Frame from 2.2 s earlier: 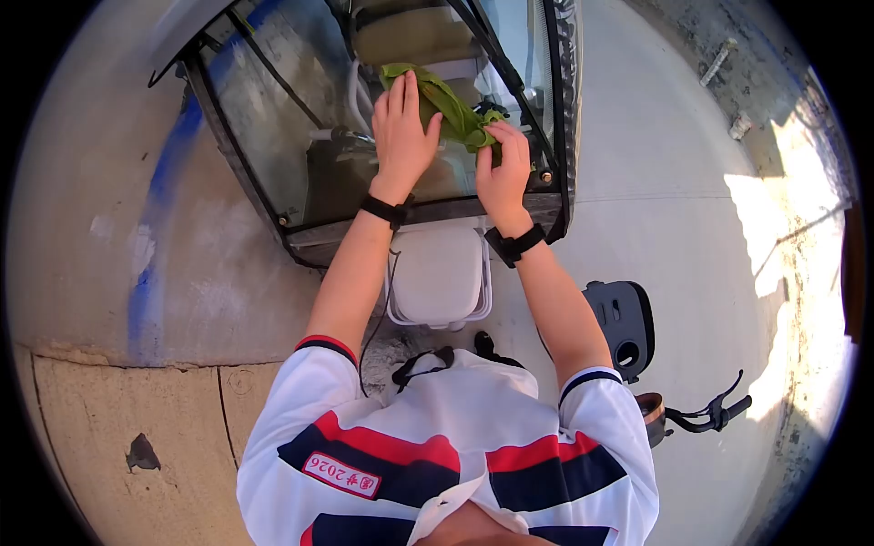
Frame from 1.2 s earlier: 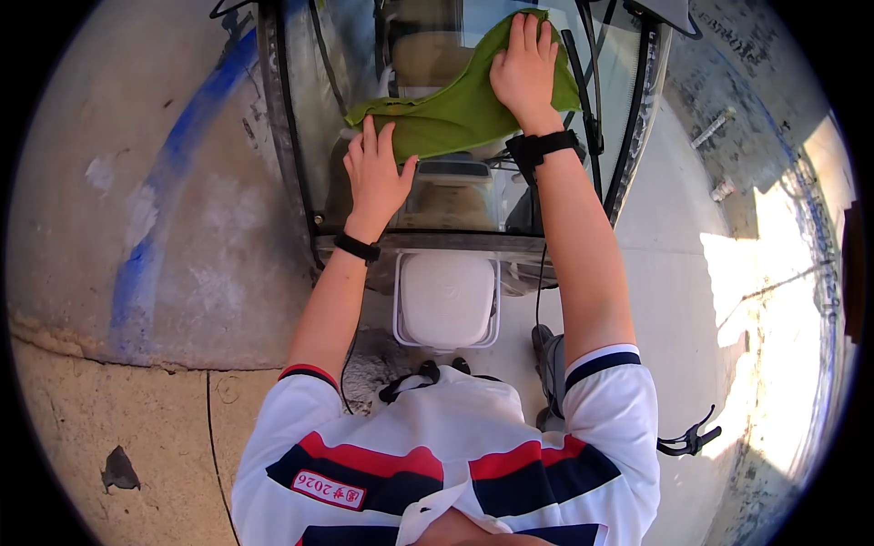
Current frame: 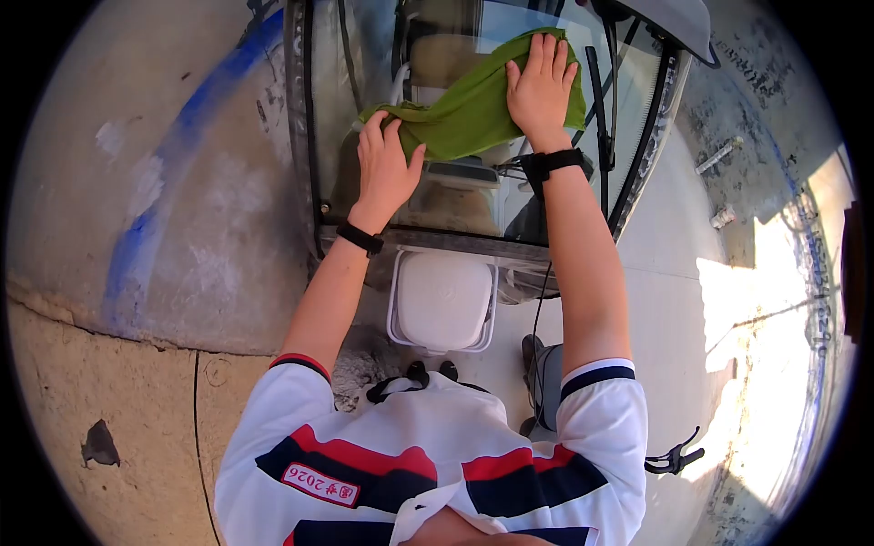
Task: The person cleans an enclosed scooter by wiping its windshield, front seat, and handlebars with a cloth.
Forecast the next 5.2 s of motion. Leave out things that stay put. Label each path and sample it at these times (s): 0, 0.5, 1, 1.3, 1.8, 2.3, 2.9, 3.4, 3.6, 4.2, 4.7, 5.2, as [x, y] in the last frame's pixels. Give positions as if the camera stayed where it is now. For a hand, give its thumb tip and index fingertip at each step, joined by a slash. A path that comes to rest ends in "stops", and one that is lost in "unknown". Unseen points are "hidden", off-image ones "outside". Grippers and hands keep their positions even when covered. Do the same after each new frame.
green cleaning cloth: [475, 109] [442, 95] [404, 93] [370, 113] [389, 95] [445, 98] [478, 126] [472, 131] [474, 139] [478, 137] [433, 107] [370, 103]
left hand: [419, 148]/[397, 118] [399, 139]/[377, 99] [380, 148]/[358, 112] [368, 157]/[343, 126] [369, 151]/[338, 119] [391, 129]/[362, 89] [425, 143]/[399, 109] [401, 154]/[377, 127] [411, 133]/[385, 108] [443, 112]/[439, 76] [392, 133]/[373, 99] [373, 166]/[346, 133]
right hand: [508, 64]/[538, 35] [481, 32]/[515, 4] [407, 19]/outside [347, 56]/[339, 23] [394, 51]/[411, 7] [487, 67]/[527, 37] [530, 107]/[570, 87] [526, 109]/[556, 78] [519, 116]/[551, 86] [514, 101]/[542, 65] [453, 49]/[466, 10] [352, 42]/[349, 5]

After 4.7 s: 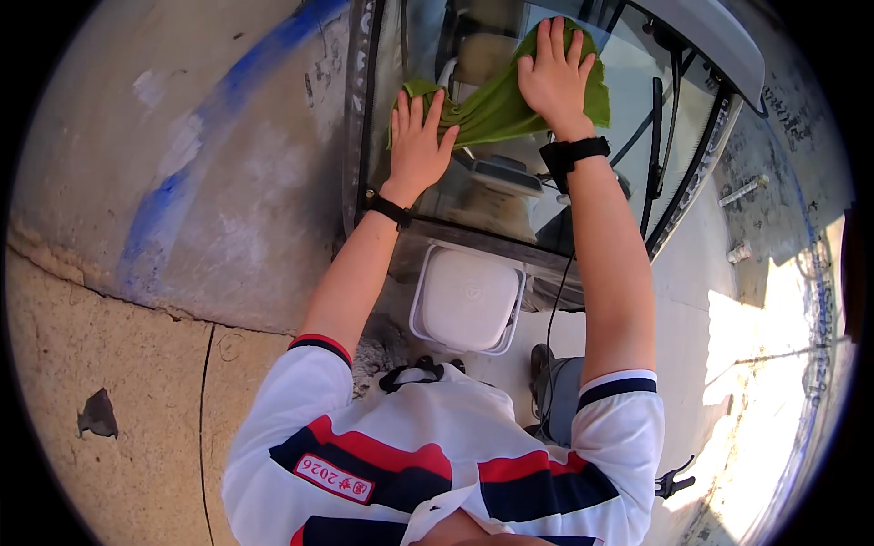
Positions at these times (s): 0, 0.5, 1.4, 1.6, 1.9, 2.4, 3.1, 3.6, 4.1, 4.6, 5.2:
green cleaning cloth: [500, 109] [436, 94] [473, 73] [511, 82] [538, 94] [495, 88] [427, 80] [421, 113] [428, 148] [442, 120] [516, 137]
left hand: [455, 128]/[440, 91] [430, 158]/[406, 120] [450, 149]/[429, 110] [477, 153]/[461, 113] [496, 158]/[488, 116] [464, 155]/[456, 114] [417, 153]/[405, 115] [416, 169]/[401, 131] [411, 191]/[401, 152] [425, 166]/[401, 135] [494, 106]/[489, 65]
right hand: [527, 55]/[545, 19] [425, 29]/outside [492, 19]/outside [540, 27]/outside [574, 41]/[626, 26] [504, 19]/outside [403, 12]/outside [391, 52]/[380, 12] [399, 119]/[374, 80] [456, 75]/[475, 28] [559, 121]/[601, 102]

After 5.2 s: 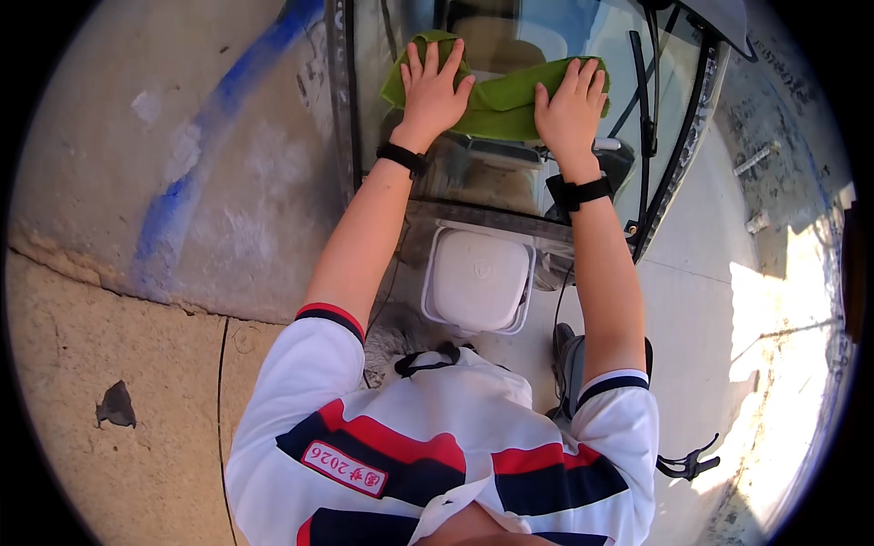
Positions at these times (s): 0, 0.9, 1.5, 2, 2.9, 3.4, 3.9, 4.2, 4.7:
green cleaning cloth: [497, 106] [443, 128] [507, 124] [535, 161] [473, 138] [525, 144] [550, 193] [531, 157] [484, 132]
left hand: [471, 79]/[461, 41] [434, 149]/[413, 117] [465, 146]/[447, 111] [497, 166]/[501, 134] [441, 162]/[418, 128] [486, 165]/[470, 126] [529, 197]/[550, 156] [523, 148]/[509, 82] [461, 134]/[410, 77]
right hand: [539, 86]/[579, 62] [429, 115]/[418, 72] [528, 82]/[571, 45] [565, 139]/[614, 122] [461, 107]/[465, 58] [546, 107]/[581, 73] [567, 179]/[607, 156] [564, 175]/[610, 161] [529, 137]/[575, 115]

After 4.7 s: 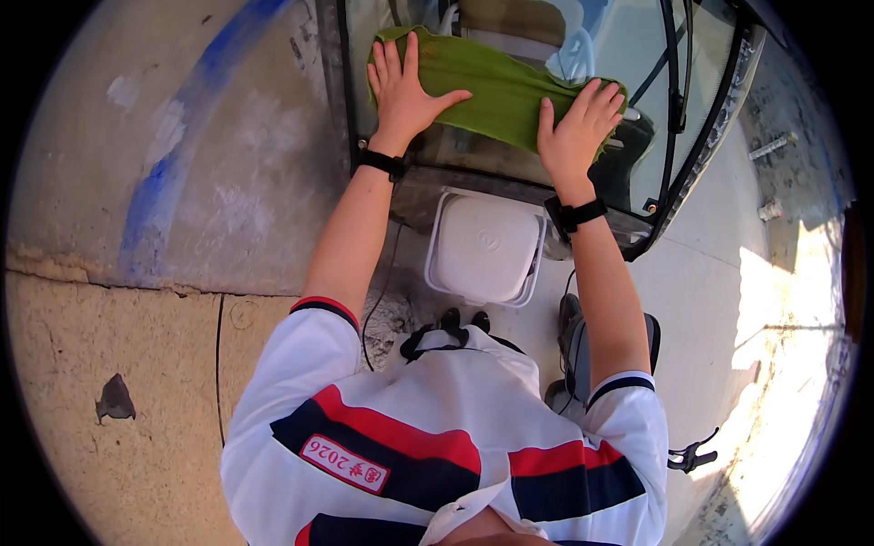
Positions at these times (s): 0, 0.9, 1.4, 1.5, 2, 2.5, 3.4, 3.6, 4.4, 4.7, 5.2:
green cleaning cloth: [494, 93] [513, 157] [584, 182] [587, 182] [513, 155] [454, 148] [584, 177] [563, 167] [450, 109] [399, 80] [407, 65]
left hand: [468, 95]/[409, 32] [501, 175]/[467, 128] [577, 216]/[578, 163] [576, 210]/[585, 163] [488, 134]/[479, 86] [433, 146]/[407, 104] [590, 168]/[598, 128] [557, 134]/[555, 94] [401, 81]/[368, 52] [331, 65]/[299, 40] [354, 36]/[327, 12]
right hand: [544, 101]/[597, 80] [551, 144]/[574, 104] [619, 174]/[645, 144] [620, 175]/[648, 148] [555, 140]/[584, 105] [469, 140]/[480, 96] [608, 167]/[644, 147] [598, 157]/[638, 138] [485, 82]/[512, 35] [449, 53]/[466, 8] [446, 29]/outside

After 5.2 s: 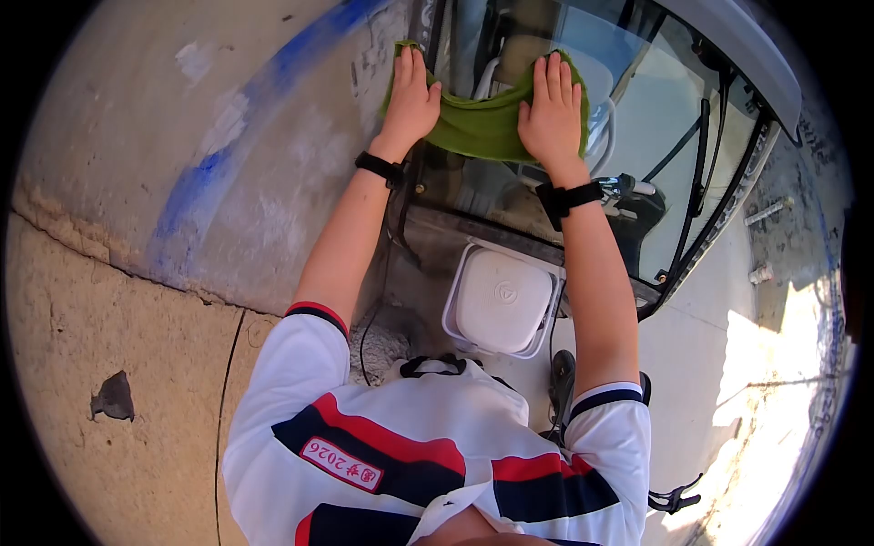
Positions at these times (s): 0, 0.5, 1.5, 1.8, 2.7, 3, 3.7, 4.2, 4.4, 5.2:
green cleaning cloth: [483, 126] [483, 124] [471, 195] [471, 209] [525, 201] [525, 198] [530, 227] [591, 252] [599, 261] [508, 241]
left hand: [437, 83]/[416, 51] [448, 82]/[424, 46] [427, 195]/[399, 161] [421, 222]/[394, 192] [488, 168]/[470, 126] [488, 172]/[456, 133] [491, 231]/[462, 196] [553, 276]/[561, 244] [558, 274]/[574, 260] [426, 233]/[427, 224]
right hand: [526, 100]/[543, 59] [520, 96]/[539, 56] [499, 183]/[509, 146] [501, 204]/[508, 168] [576, 199]/[606, 172] [573, 202]/[603, 176] [568, 227]/[585, 195] [627, 238]/[643, 215] [639, 252]/[653, 227] [551, 239]/[571, 208]

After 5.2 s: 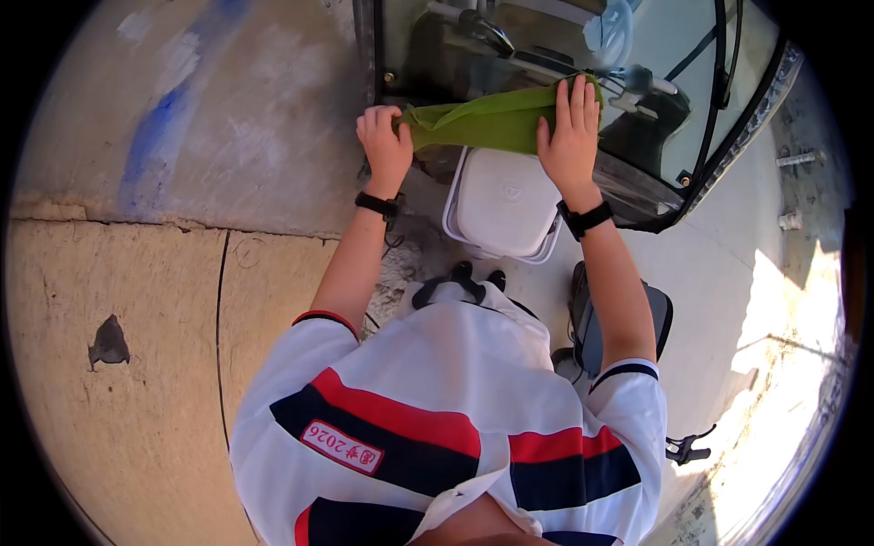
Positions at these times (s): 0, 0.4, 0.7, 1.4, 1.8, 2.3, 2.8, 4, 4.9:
green cleaning cloth: [492, 121] [475, 113] [477, 111] [543, 136] [608, 168] [614, 175] [491, 133] [486, 126] [470, 118]
left hand: [399, 121]/[397, 111] [391, 101]/[382, 91] [403, 101]/[395, 87] [498, 118]/[496, 106] [574, 149]/[576, 132] [588, 154]/[594, 145] [418, 115]/[406, 109] [457, 108]/[458, 84] [441, 94]/[407, 64]
right hand: [545, 119]/[564, 81] [518, 121]/[530, 78] [519, 122]/[530, 78] [572, 143]/[591, 109] [628, 177]/[659, 162] [629, 179]/[660, 162] [532, 139]/[541, 106] [516, 138]/[530, 100] [509, 138]/[518, 99]

